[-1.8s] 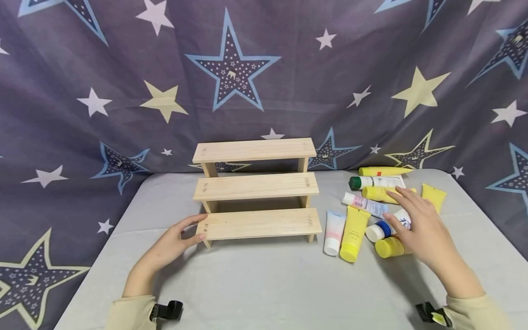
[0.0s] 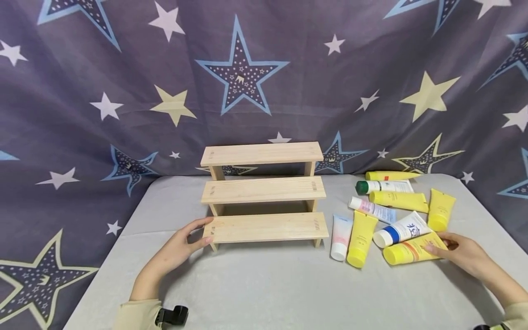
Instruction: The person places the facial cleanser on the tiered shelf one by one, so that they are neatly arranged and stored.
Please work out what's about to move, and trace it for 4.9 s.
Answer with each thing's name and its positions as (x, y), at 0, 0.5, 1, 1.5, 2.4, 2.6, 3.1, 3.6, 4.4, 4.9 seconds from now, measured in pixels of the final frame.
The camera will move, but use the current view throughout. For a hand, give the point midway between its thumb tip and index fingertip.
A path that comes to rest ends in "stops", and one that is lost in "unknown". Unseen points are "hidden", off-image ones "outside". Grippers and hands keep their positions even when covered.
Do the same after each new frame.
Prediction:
yellow tube with orange stripe: (414, 250) (420, 255) (420, 249) (413, 239) (386, 200) (372, 192) (329, 183) (298, 174) (257, 156) (246, 135)
right hand: (425, 238) (434, 245) (427, 235) (414, 224) (390, 187) (373, 177) (327, 167) (295, 159) (255, 140) (241, 119)

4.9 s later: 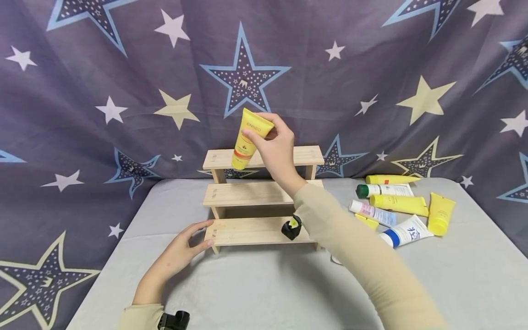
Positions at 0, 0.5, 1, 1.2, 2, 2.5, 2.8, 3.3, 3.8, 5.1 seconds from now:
yellow tube with orange stripe: (248, 138) (240, 132) (227, 133) stops
right hand: (243, 123) (234, 115) (218, 120) (219, 121) (240, 126) (279, 143) (309, 156) (346, 178) (377, 194) (437, 199)

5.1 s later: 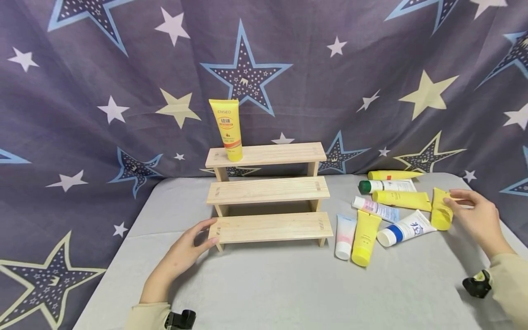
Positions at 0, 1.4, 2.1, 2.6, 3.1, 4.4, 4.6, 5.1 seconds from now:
plain yellow tube: (442, 208) (442, 208) (442, 201) (425, 196) (398, 189) (336, 178) (328, 176) (308, 173)
right hand: (441, 195) (439, 205) (437, 198) (420, 192) (395, 186) (331, 177) (323, 175) (303, 174)

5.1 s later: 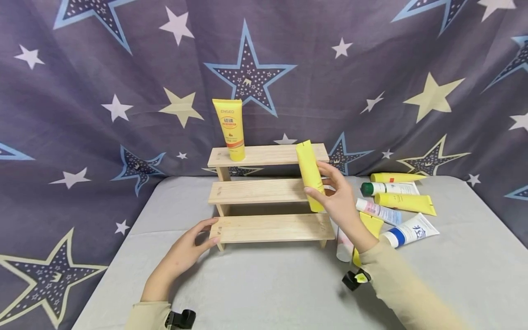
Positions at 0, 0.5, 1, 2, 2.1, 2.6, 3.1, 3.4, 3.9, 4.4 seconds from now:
plain yellow tube: (311, 175) (293, 167) (284, 146) (272, 124) stops
right hand: (306, 175) (289, 166) (278, 145) (267, 125) (267, 125) (265, 128) (271, 131) (283, 140) (311, 163) (344, 182)

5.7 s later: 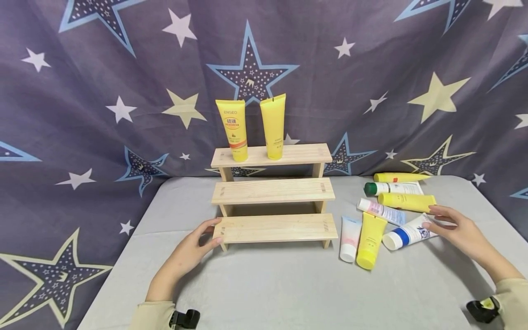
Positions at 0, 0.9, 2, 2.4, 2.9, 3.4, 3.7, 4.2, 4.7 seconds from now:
white tube with blue band: (411, 233) (411, 232) (415, 231) (418, 225) (412, 220) (402, 203) (391, 194) (376, 180) (366, 162)
right hand: (419, 215) (417, 220) (422, 221) (421, 213) (413, 204) (406, 190) (394, 182) (377, 166) (365, 148)

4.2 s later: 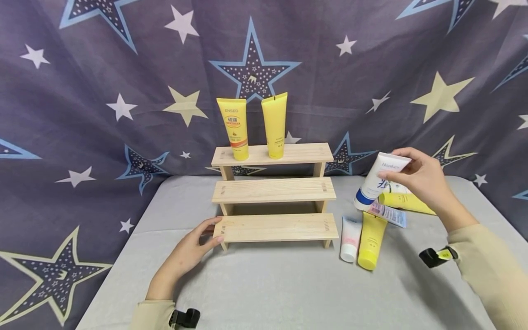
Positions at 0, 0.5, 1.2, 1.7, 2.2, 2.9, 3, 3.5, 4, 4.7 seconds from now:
white tube with blue band: (378, 180) (368, 162) (353, 140) (338, 126) (323, 120) (316, 120) stops
right hand: (378, 166) (366, 148) (350, 125) (334, 111) (319, 104) (311, 101) (312, 100) (322, 107) (351, 126) (372, 183)

